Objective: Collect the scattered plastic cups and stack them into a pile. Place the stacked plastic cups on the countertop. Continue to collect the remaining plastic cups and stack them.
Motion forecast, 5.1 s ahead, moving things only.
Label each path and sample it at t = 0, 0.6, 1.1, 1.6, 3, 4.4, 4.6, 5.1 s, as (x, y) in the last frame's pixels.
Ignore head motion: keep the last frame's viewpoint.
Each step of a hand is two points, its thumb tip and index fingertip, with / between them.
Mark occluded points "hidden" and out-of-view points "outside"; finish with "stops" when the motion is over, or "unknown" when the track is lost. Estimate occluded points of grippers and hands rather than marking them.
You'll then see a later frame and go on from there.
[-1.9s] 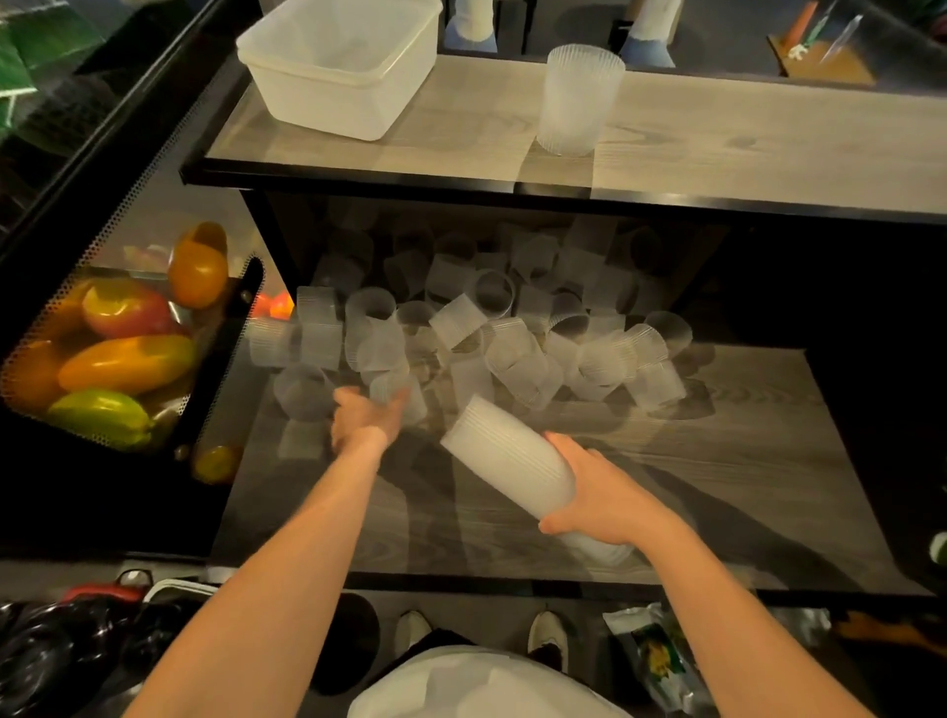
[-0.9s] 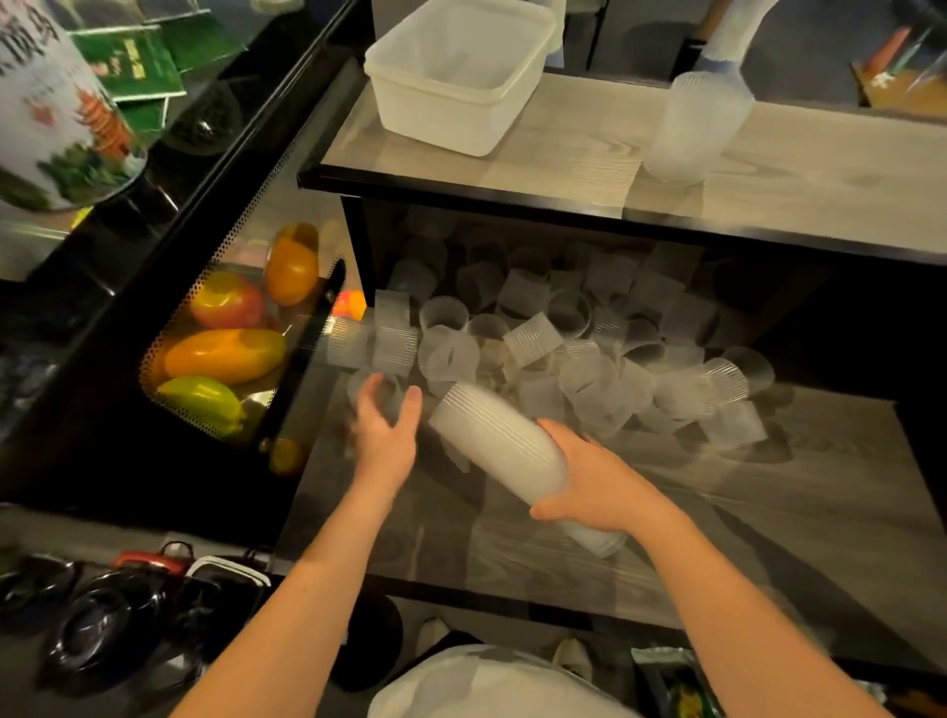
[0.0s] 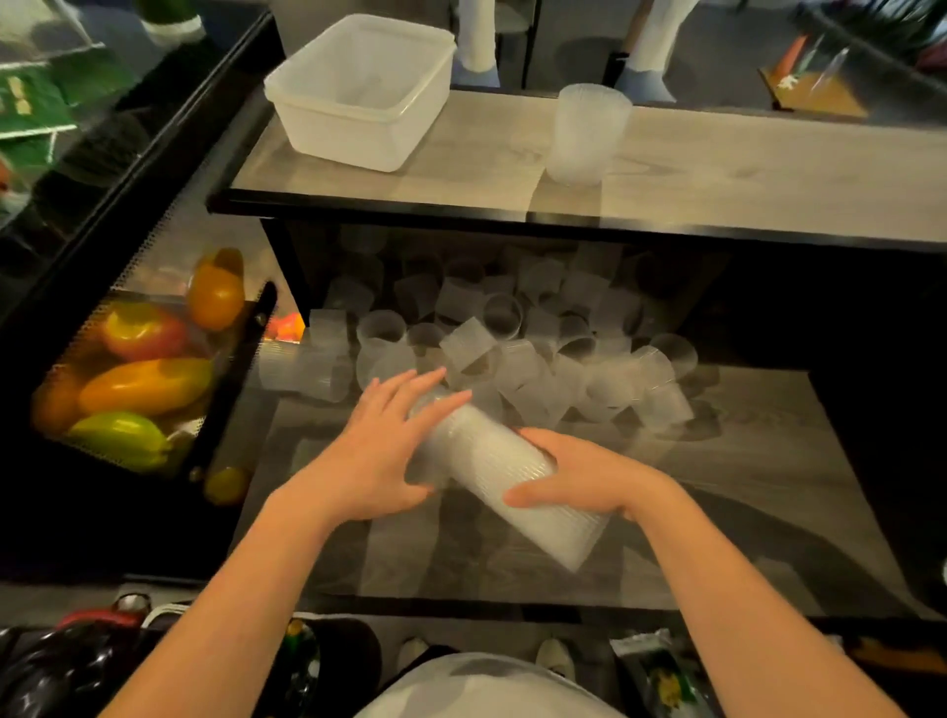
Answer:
tall stack of plastic cups: (511, 480) (591, 131) outside outside (607, 106) stops
growing stack of plastic cups: hidden hidden hidden hidden (671, 371) (699, 414) (710, 422) (714, 429)
clear plastic cup: hidden hidden hidden hidden (625, 380) (648, 414) (659, 421) hidden
clear plastic cup: hidden hidden hidden hidden hidden hidden (660, 381) (621, 389)
left hand: (439, 485)/(473, 390) (619, 226)/(571, 135) outside outside (632, 402)/(628, 352) (653, 400)/(634, 382) (668, 400)/(642, 392) (628, 421)/(625, 393)
right hand: (502, 493)/(500, 430) (620, 226)/(611, 167) outside outside (684, 415)/(693, 370) (693, 408)/(708, 360) (698, 420)/(698, 374) (703, 431)/(726, 406)

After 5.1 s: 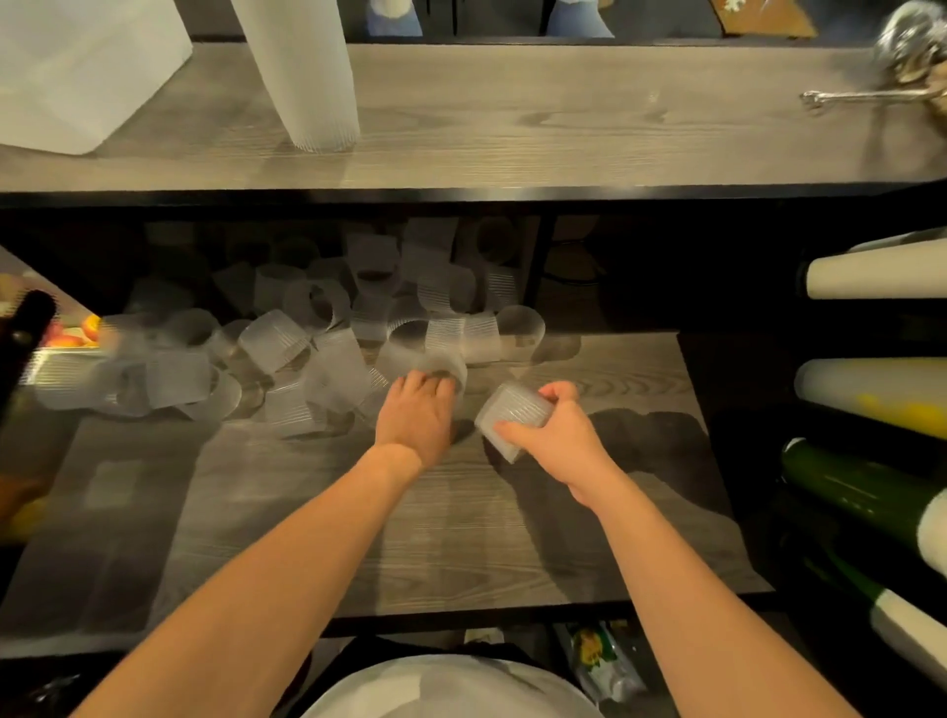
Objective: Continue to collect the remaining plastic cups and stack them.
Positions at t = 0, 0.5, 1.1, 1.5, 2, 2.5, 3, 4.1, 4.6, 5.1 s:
growing stack of plastic cups: (512, 419) (506, 419) (458, 446) (464, 395) (437, 457) (455, 449) (424, 456) (318, 457) (378, 449) (440, 424)
clear plastic cup: (440, 378) (462, 455) hidden hidden hidden hidden hidden hidden hidden hidden
clear plastic cup: (331, 382) (331, 382) (306, 394) (395, 423) hidden hidden hidden hidden hidden hidden
clear plastic cup: (370, 394) (370, 394) (370, 394) (370, 394) (370, 394) (369, 401) (375, 426) hidden hidden hidden
clear plastic cup: (293, 410) (293, 410) (293, 410) (293, 410) (293, 410) (293, 410) (293, 410) (258, 446) hidden hidden
clear plastic cup: hidden (405, 361) (405, 361) (405, 361) (405, 361) (405, 361) (405, 361) (405, 361) (405, 361) (439, 382)
left hand: (446, 413)/(448, 381) (445, 416)/(465, 413) (358, 389)/(334, 370) (396, 436)/(398, 430) (386, 413)/(413, 400) (368, 405)/(370, 407) (353, 397)/(380, 400) (266, 431)/(272, 402) (308, 376)/(346, 368) (382, 371)/(388, 372)
right hand: (495, 424)/(532, 392) (493, 402)/(502, 379) (446, 439)/(458, 416) (465, 380)/(474, 367) (419, 457)/(430, 412) (437, 460)/(454, 419) (414, 476)/(433, 433) (296, 479)/(317, 401) (355, 470)/(394, 404) (411, 439)/(465, 389)

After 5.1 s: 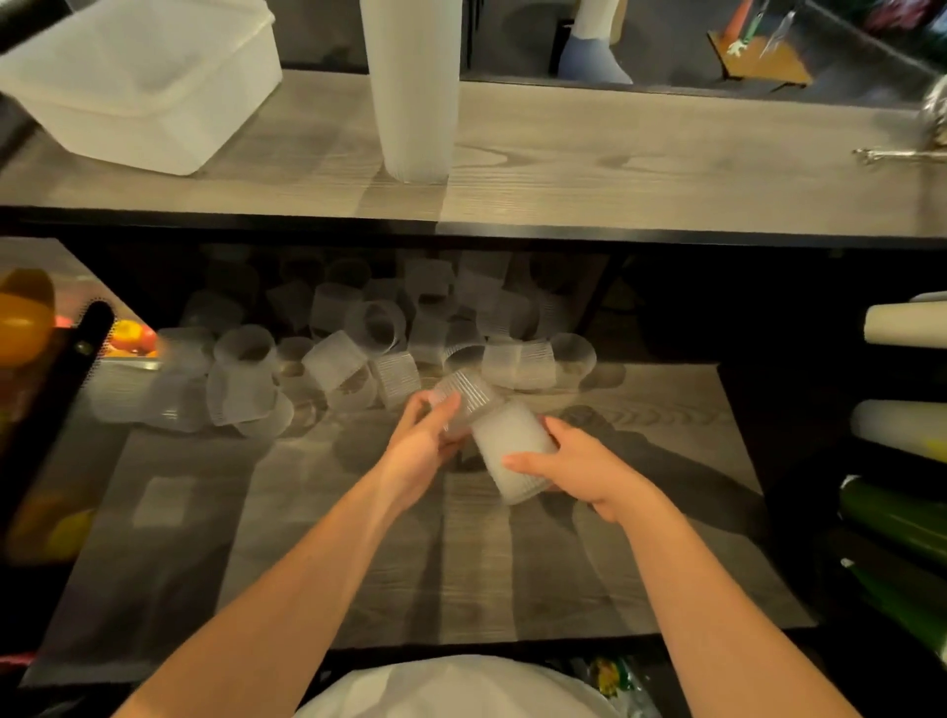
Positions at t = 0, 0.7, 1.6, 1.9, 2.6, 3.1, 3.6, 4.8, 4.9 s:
growing stack of plastic cups: (515, 450) (476, 410) (469, 422) (444, 416) (403, 428) (419, 410) (427, 416) (330, 443) (332, 450)
clear plastic cup: (397, 378) (397, 376) (402, 412) (417, 443) hidden hidden hidden hidden hidden
clear plastic cup: (334, 360) (334, 360) (334, 360) (334, 360) (334, 360) (372, 372) hidden hidden hidden
clear plastic cup: (240, 394) (240, 394) (240, 394) (240, 394) (240, 394) (240, 394) (240, 394) (272, 412) (279, 424)
left hand: (458, 396)/(458, 396) (408, 370)/(379, 377) (361, 401)/(382, 356) (408, 429)/(407, 408) (378, 401)/(371, 378) (355, 361)/(368, 366) (351, 419)/(353, 409) (221, 386)/(268, 387) (220, 388)/(255, 391)
right hand: (497, 466)/(530, 415) (461, 423)/(482, 375) (451, 431)/(468, 388) (435, 426)/(450, 386) (382, 437)/(404, 377) (398, 425)/(424, 371) (415, 432)/(436, 379) (324, 461)/(327, 393) (324, 469)/(320, 399)

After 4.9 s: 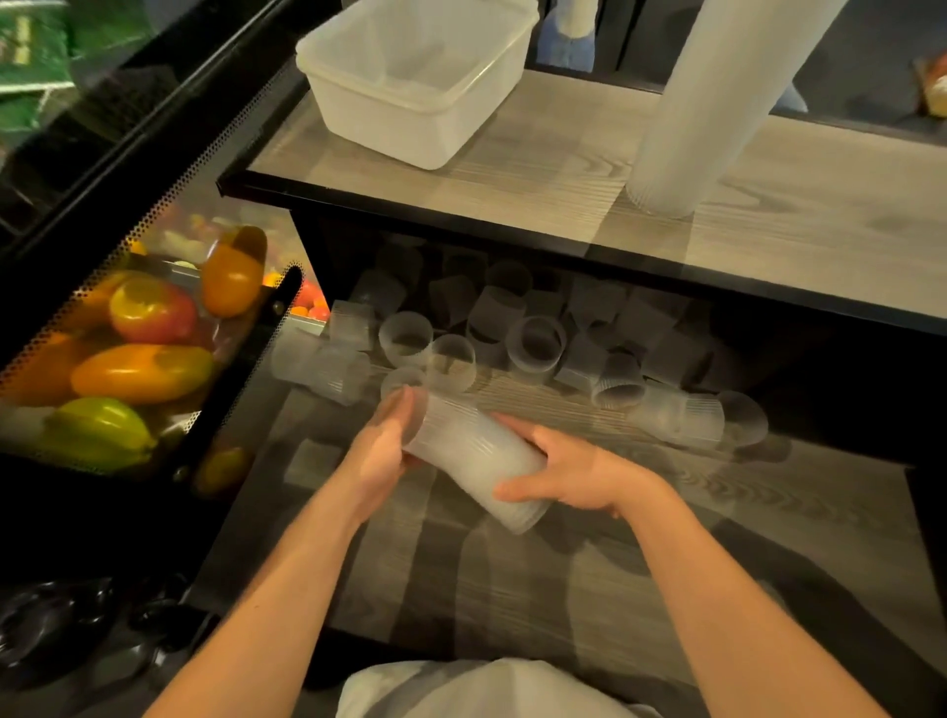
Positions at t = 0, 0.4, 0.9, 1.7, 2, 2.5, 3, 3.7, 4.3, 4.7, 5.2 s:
growing stack of plastic cups: (499, 471) (485, 460) (481, 468) (447, 443) (436, 455) (432, 454) (431, 437) (449, 441) (486, 434) (545, 417) (543, 412)
clear plastic cup: (401, 389) (407, 392) (439, 411) hidden hidden hidden hidden hidden hidden hidden hidden
clear plastic cup: (342, 375) (342, 375) (342, 375) (338, 393) (373, 410) (390, 412) hidden hidden hidden hidden hidden
clear plastic cup: (296, 357) (296, 357) (296, 357) (296, 357) (296, 357) (296, 357) (296, 357) (387, 411) (435, 414) (488, 440) (509, 454)
left hand: (409, 384)/(424, 388) (420, 389)/(434, 386) (402, 397)/(420, 388) (359, 417)/(357, 391) (380, 399)/(375, 381) (363, 394)/(373, 370) (363, 366)/(348, 332) (361, 405)/(372, 394) (420, 421)/(428, 399) (495, 466)/(484, 407) (525, 488)/(516, 415)
right hand: (494, 492)/(489, 412) (487, 486)/(488, 408) (485, 488)/(486, 419) (449, 468)/(457, 405) (431, 481)/(446, 414) (433, 481)/(442, 403) (429, 470)/(451, 393) (450, 470)/(460, 405) (484, 451)/(495, 412) (562, 416)/(536, 427) (559, 410)/(533, 419)

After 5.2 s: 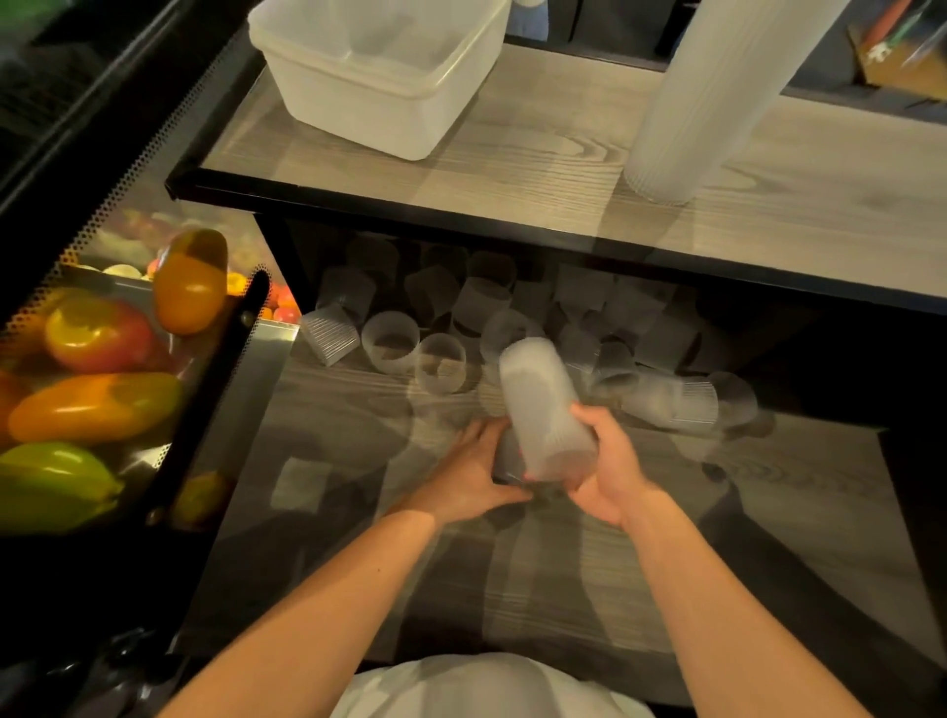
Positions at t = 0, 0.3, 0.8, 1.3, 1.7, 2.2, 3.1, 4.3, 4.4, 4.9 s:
growing stack of plastic cups: (546, 410) (531, 418) (466, 449) (450, 464) (448, 425) (450, 422) (462, 460) (489, 464) (490, 453) (516, 428)
clear plastic cup: (513, 456) (437, 413) (395, 378) (389, 399) hidden hidden hidden hidden hidden hidden
clear plastic cup: (330, 335) (330, 335) (330, 335) (330, 335) (325, 334) (361, 376) (386, 411) hidden hidden hidden
clear plastic cup: (440, 363) (440, 363) (440, 363) (440, 363) (440, 363) (440, 363) (440, 363) (430, 394) (429, 398) (402, 413)
left hand: (533, 489)/(515, 413) (444, 419)/(431, 395) (363, 372)/(404, 372) (408, 396)/(401, 351) (348, 331)/(329, 316) (346, 361)/(358, 353) (371, 408)/(391, 404) (432, 419)/(462, 397) (436, 389)/(449, 368) (405, 358)/(397, 340)
right hand: (566, 409)/(535, 417) (537, 418)/(530, 425) (477, 462)/(472, 405) (459, 479)/(451, 411) (452, 451)/(465, 380) (456, 447)/(469, 383) (486, 489)/(466, 411) (512, 503)/(493, 418) (516, 496)/(501, 415) (525, 465)/(533, 399)

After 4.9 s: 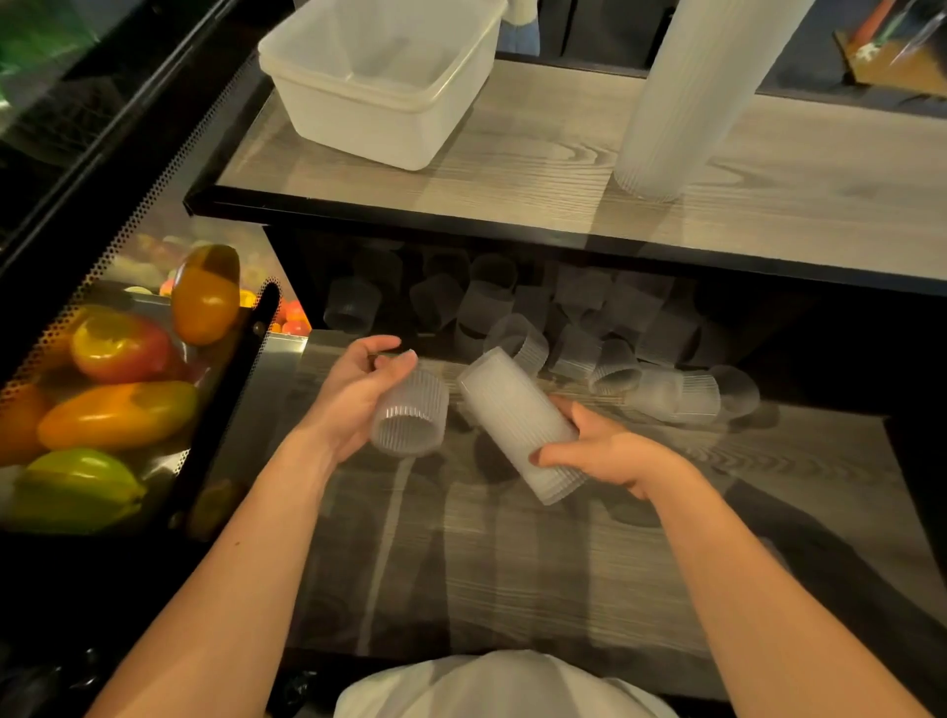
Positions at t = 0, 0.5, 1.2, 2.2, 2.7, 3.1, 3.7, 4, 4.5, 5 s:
growing stack of plastic cups: (521, 425) (514, 455) (498, 471) (590, 455) (638, 487) (649, 496) (684, 496) (700, 496) (697, 500) (720, 558)
clear plastic cup: (410, 412) (418, 435) hidden hidden hidden hidden hidden hidden hidden hidden
clear plastic cup: (516, 342) (516, 342) (516, 342) (520, 381) hidden hidden hidden hidden hidden hidden
clear plastic cup: hidden hidden hidden (554, 359) (534, 361) (602, 418) hidden hidden hidden hidden
clear plastic cup: (576, 352) (576, 352) (576, 352) (576, 352) (576, 352) (576, 352) (579, 354) (581, 355) (587, 390) (614, 472)
left hand: (411, 359)/(404, 342) (418, 356)/(432, 367) (440, 352)/(446, 350) (511, 340)/(532, 358) (537, 405)/(544, 386) (591, 394)/(604, 387) (626, 365)/(623, 354) (607, 365)/(578, 360) (604, 394)/(606, 391) (625, 455)/(640, 449)
right hand: (531, 459)/(537, 397) (530, 490)/(509, 416) (529, 509)/(501, 430) (619, 500)/(609, 424) (661, 533)/(669, 468) (672, 546)/(682, 474) (680, 530)/(693, 481) (697, 536)/(706, 482) (697, 539)/(706, 486) (751, 621)/(728, 529)

